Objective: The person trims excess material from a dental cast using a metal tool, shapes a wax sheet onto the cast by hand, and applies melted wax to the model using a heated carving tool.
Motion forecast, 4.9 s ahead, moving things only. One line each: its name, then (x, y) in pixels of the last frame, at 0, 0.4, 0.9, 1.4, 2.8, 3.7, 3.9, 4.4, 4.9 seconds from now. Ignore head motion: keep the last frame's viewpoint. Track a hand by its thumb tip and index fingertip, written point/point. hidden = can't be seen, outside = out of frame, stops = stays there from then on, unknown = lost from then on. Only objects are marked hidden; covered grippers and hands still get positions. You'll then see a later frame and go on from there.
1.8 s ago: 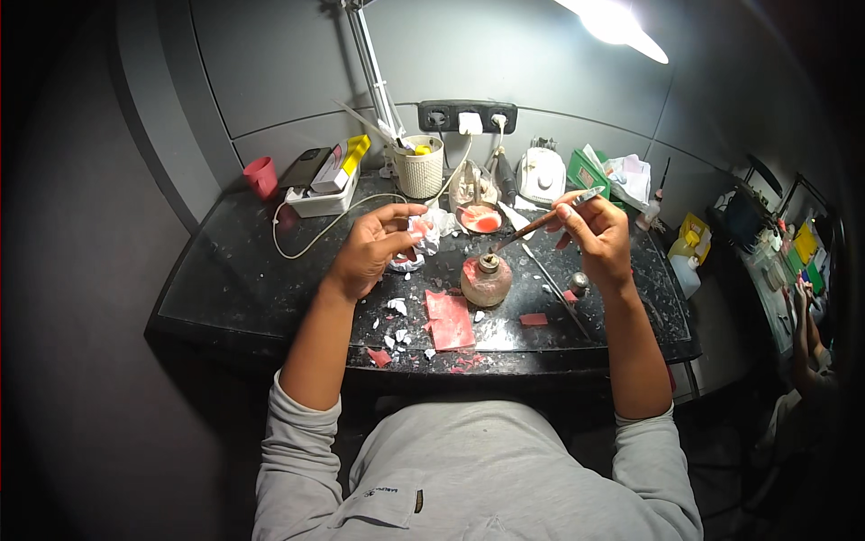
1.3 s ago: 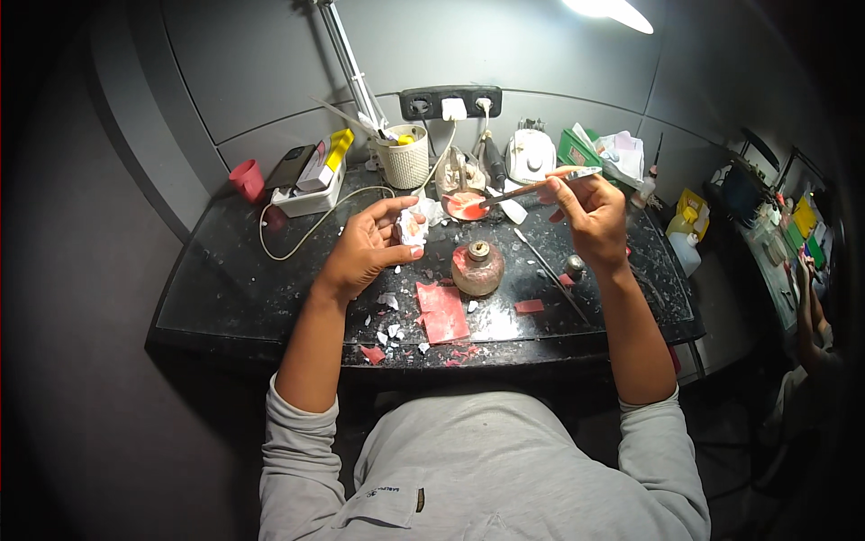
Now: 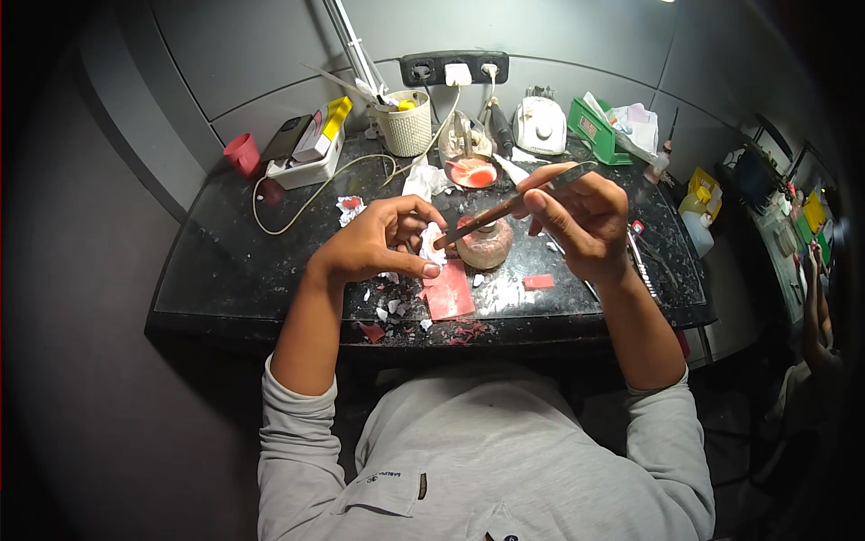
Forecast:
wooden-handled wax knife: (511, 207) (507, 211) (506, 211) (555, 169) (511, 211) (506, 213) (506, 212) (508, 203) (548, 177)
right hand: (532, 196)/(524, 185) (524, 200)/(519, 191) (522, 202)/(517, 192) (569, 152)/(564, 150) (520, 202)/(521, 198) (522, 202)/(521, 202) (517, 202)/(521, 202) (520, 191)/(518, 187) (555, 164)/(552, 161)

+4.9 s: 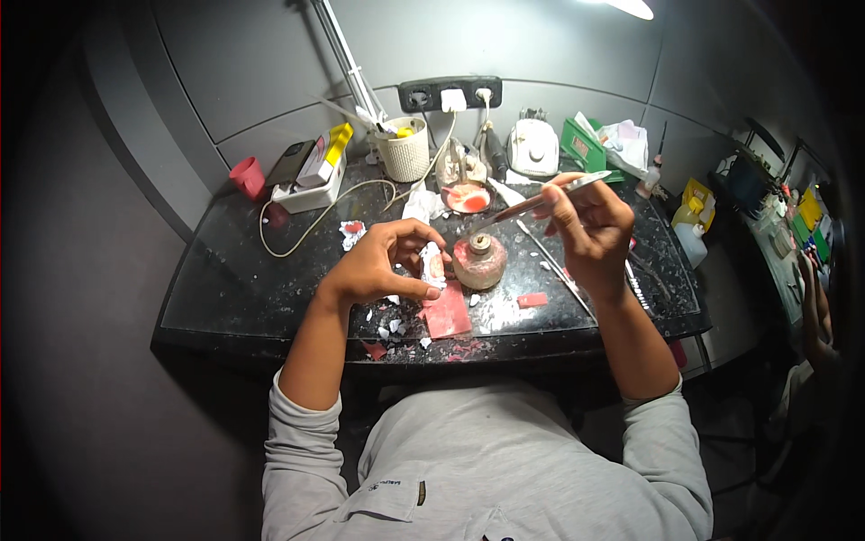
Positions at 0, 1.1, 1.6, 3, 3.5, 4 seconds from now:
white dental cast with pink wax: (432, 265) (396, 207) (379, 198) (356, 217) (412, 212) (420, 229)
wooden-handled wax knife: (538, 202) (559, 193) (586, 160) (553, 190) (541, 185) (551, 198)
left hand: (432, 296)/(442, 245) (411, 219)/(394, 180) (393, 213)/(373, 173) (373, 229)/(342, 188) (423, 231)/(403, 179) (430, 254)/(410, 197)
right hand: (545, 189)/(542, 187) (560, 166)/(568, 181) (607, 130)/(602, 137) (577, 175)/(568, 173) (558, 172)/(550, 172) (574, 177)/(564, 177)

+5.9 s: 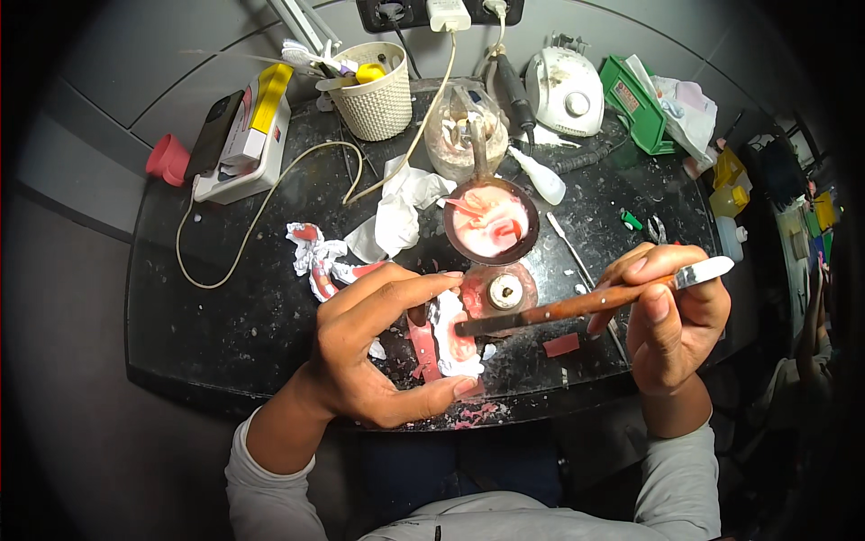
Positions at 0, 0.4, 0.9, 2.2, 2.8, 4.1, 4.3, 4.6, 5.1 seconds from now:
white dental cast with pink wax: (456, 334) (459, 335) (458, 333) (466, 319) (465, 320) (461, 311) (450, 303) (446, 303) (467, 331)
wooden-handled wax knife: (595, 302) (590, 299) (591, 309) (634, 264) (605, 297) (644, 224) (634, 227) (638, 230) (637, 266)
left hand: (449, 375)/(445, 275) (457, 378)/(451, 275) (458, 370)/(454, 276) (468, 355)/(450, 274) (470, 349)/(453, 285) (473, 347)/(442, 272) (467, 344)/(434, 255) (465, 340)/(429, 264) (481, 357)/(438, 307)
right hand: (646, 301)/(630, 268) (643, 285)/(626, 258) (642, 285)/(621, 263) (674, 251)/(664, 234) (637, 296)/(639, 262) (690, 219)/(675, 202) (669, 224)/(658, 207) (679, 228)/(668, 213) (673, 247)/(668, 236)

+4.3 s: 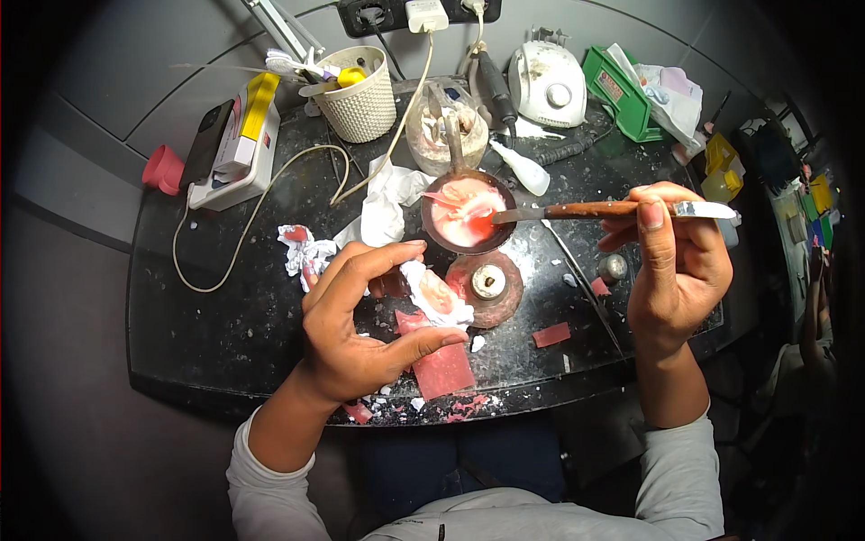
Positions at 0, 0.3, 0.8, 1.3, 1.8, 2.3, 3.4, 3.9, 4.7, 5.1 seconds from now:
white dental cast with pink wax: (435, 295) (432, 295) (452, 322) (462, 331) (462, 333) (465, 336) (434, 311) (385, 258) (386, 265) (396, 263)
wooden-handled wax knife: (615, 210) (619, 212) (620, 249) (596, 284) (594, 300) (597, 304) (591, 222) (594, 229) stops
left hand: (454, 335)/(417, 248) (453, 331)/(412, 257) (470, 348)/(421, 297) (480, 365)/(438, 316) (481, 371)/(439, 313) (479, 377)/(437, 316) (422, 350)/(417, 256) (325, 216)/(422, 245) (328, 212)/(411, 266) (334, 210)/(400, 248)
right hand: (650, 204)/(639, 188) (662, 208)/(650, 193) (656, 227)/(651, 217) (635, 265)/(619, 248) (626, 281)/(618, 261) (622, 291)/(626, 263) (626, 184)/(615, 194) (633, 191)/(622, 199) (637, 200)/(626, 207) (639, 197)/(626, 201)

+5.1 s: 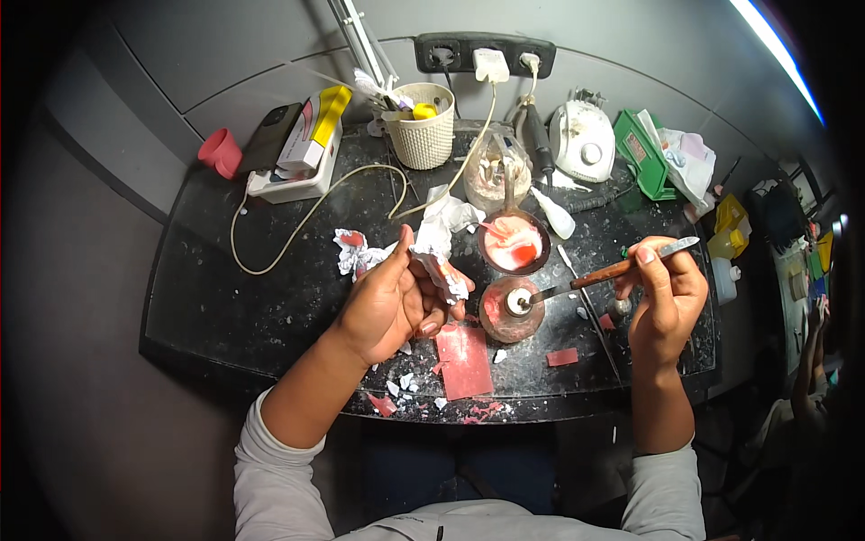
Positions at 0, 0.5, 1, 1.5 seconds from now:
white dental cast with pink wax: (442, 277) (442, 282) (459, 289) (455, 296)
left hand: (395, 223)/(447, 265) (398, 227)/(450, 271) (414, 236)/(469, 293) (416, 241)/(472, 303)
right hand: (645, 245)/(635, 248) (642, 246)/(632, 249) (652, 260)/(644, 256) (639, 267)/(639, 254)

